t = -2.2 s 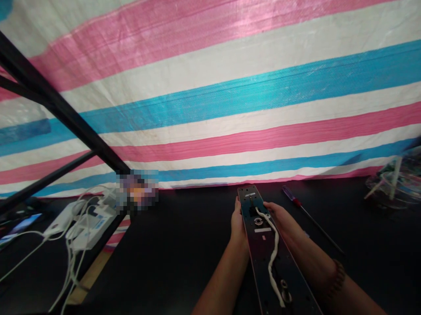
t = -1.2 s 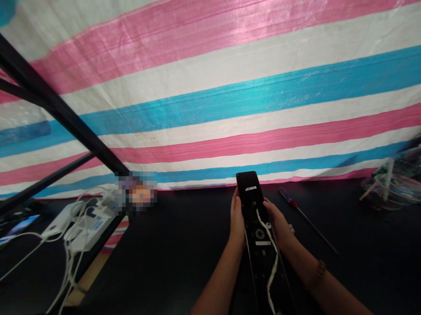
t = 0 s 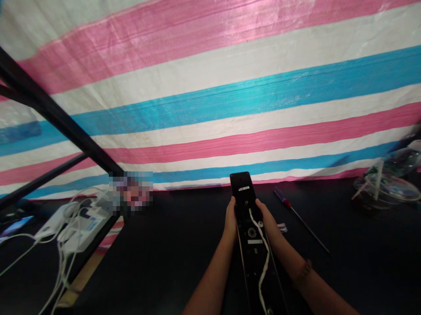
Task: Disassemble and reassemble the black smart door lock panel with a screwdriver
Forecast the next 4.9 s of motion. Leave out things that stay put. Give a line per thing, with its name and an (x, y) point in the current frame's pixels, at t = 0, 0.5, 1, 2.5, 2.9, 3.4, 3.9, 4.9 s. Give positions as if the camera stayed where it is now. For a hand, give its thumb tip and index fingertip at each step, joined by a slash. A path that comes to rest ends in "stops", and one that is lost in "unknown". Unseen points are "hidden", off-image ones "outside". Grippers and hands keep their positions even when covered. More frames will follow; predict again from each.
left hand: (236, 196)/(246, 202) (235, 197)/(231, 187) (238, 199)/(236, 191) (234, 200)/(234, 189) (236, 199)/(236, 190) (236, 199)/(234, 197) (237, 199)/(237, 199) (238, 200)/(236, 196)
right hand: (254, 199)/(247, 203) (254, 202)/(254, 191) (255, 204)/(253, 196) (259, 204)/(256, 191) (259, 203)/(257, 191) (257, 203)/(255, 194) (257, 203)/(255, 196) (259, 202)/(256, 190)

